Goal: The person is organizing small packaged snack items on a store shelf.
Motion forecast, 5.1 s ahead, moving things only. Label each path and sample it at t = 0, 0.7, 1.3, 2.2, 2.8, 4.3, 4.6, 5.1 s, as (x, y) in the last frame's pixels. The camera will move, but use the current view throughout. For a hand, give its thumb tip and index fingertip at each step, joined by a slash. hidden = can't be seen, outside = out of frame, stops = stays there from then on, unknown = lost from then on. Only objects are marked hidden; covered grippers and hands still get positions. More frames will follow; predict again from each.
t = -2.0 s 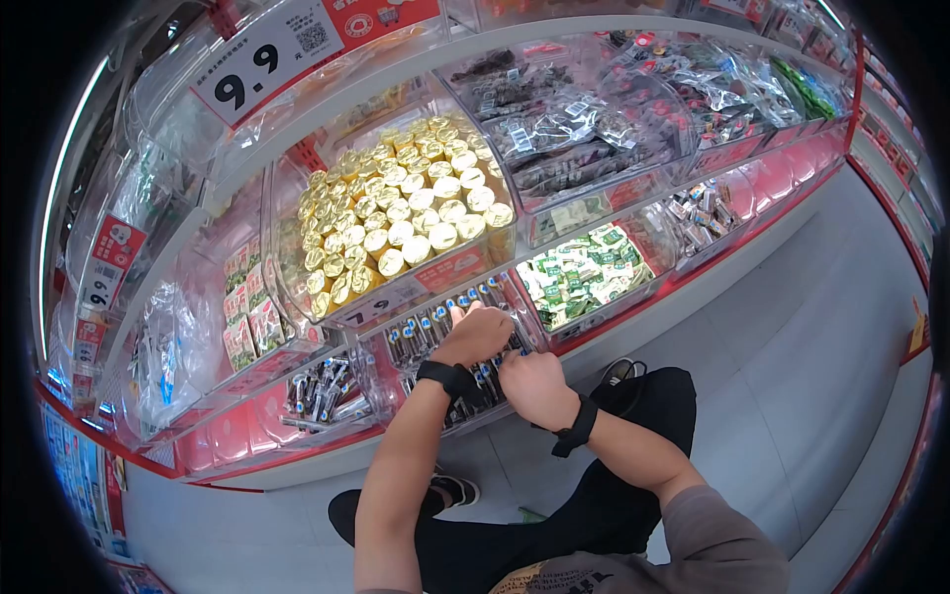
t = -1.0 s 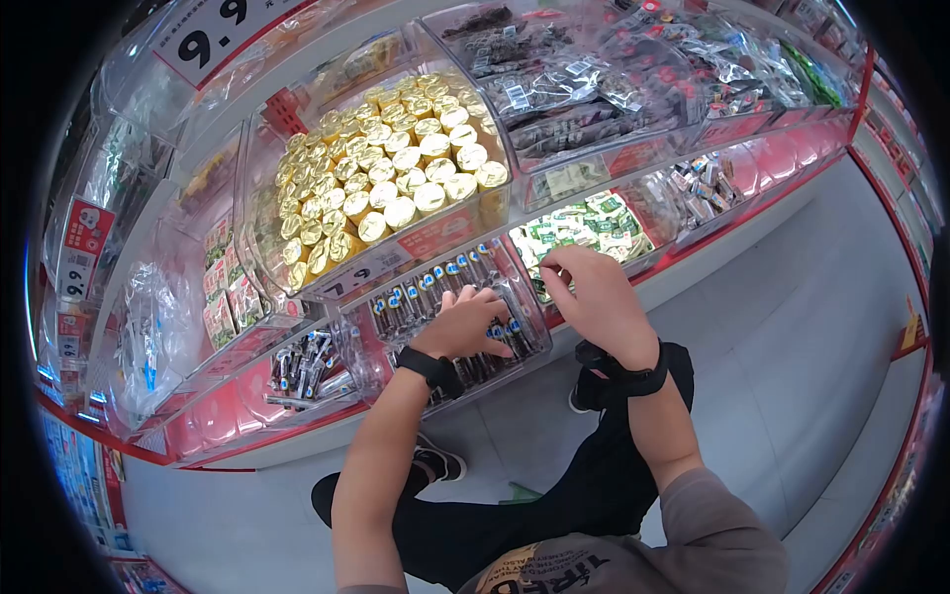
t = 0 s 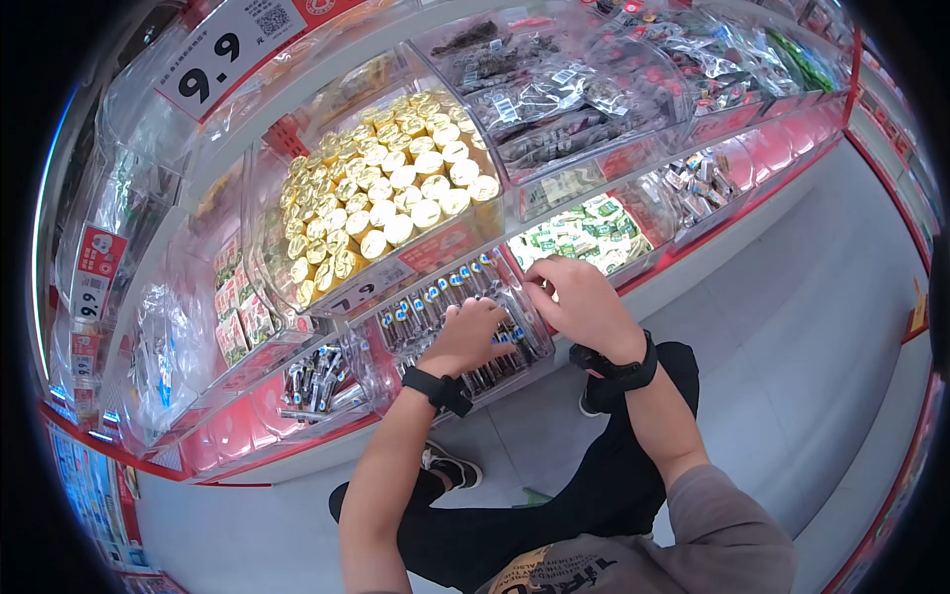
dark snack stick in clear wrapper with blue label: hidden hidden hidden hidden hidden (447, 403) (474, 365) (505, 339)
dark snack stick in clear wrapper with blue label: hidden hidden hidden hidden hidden (435, 420) (435, 404) (443, 326)
left hand: (507, 349)/(505, 320) (500, 340)/(511, 315) (500, 352)/(512, 331) (355, 395)/(321, 352) (356, 387)/(329, 375) (457, 436)/(461, 419) (437, 406)/(454, 395) (459, 331)/(464, 325)
right hand: (533, 287)/(536, 282) (530, 288)/(535, 282) (527, 291)/(530, 286) (526, 294)/(528, 292) (516, 296)/(520, 292) (458, 366)/(451, 361) (479, 362)/(479, 358) (517, 349)/(524, 332)

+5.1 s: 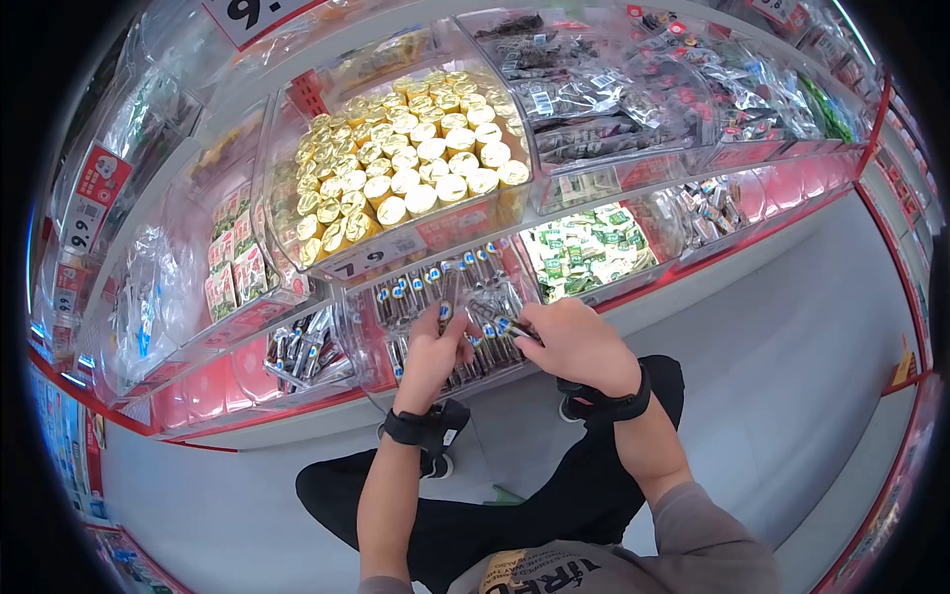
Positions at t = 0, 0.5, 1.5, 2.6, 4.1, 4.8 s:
dark snack stick in clear wrapper with blue label: (509, 328) (505, 302) (498, 316) (491, 309) hidden hidden
dark snack stick in clear wrapper with blue label: (445, 307) (471, 290) (475, 306) (462, 303) (547, 265) (532, 268)
left hand: (462, 315)/(466, 310) (487, 307)/(474, 308) (486, 318)/(476, 318) (475, 314)/(468, 306) (515, 349)/(518, 337) (513, 337)/(501, 316)
right hand: (521, 340)/(529, 324) (509, 335)/(513, 329) (484, 373)/(518, 370) (498, 338)/(502, 335) (543, 251)/(556, 244) (536, 252)/(547, 243)

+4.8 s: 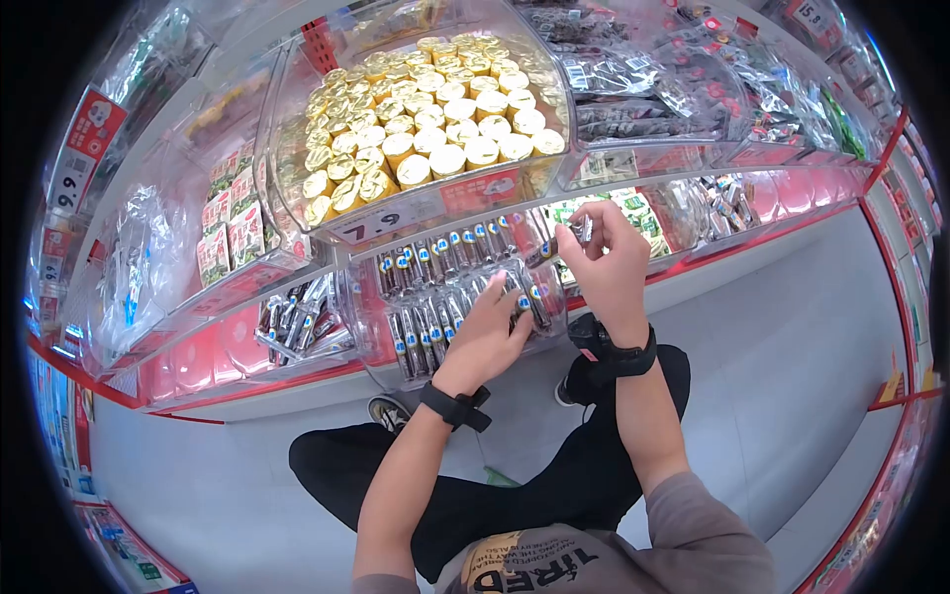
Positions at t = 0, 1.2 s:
left hand: (527, 316)/(514, 293) (468, 258)/(456, 229)

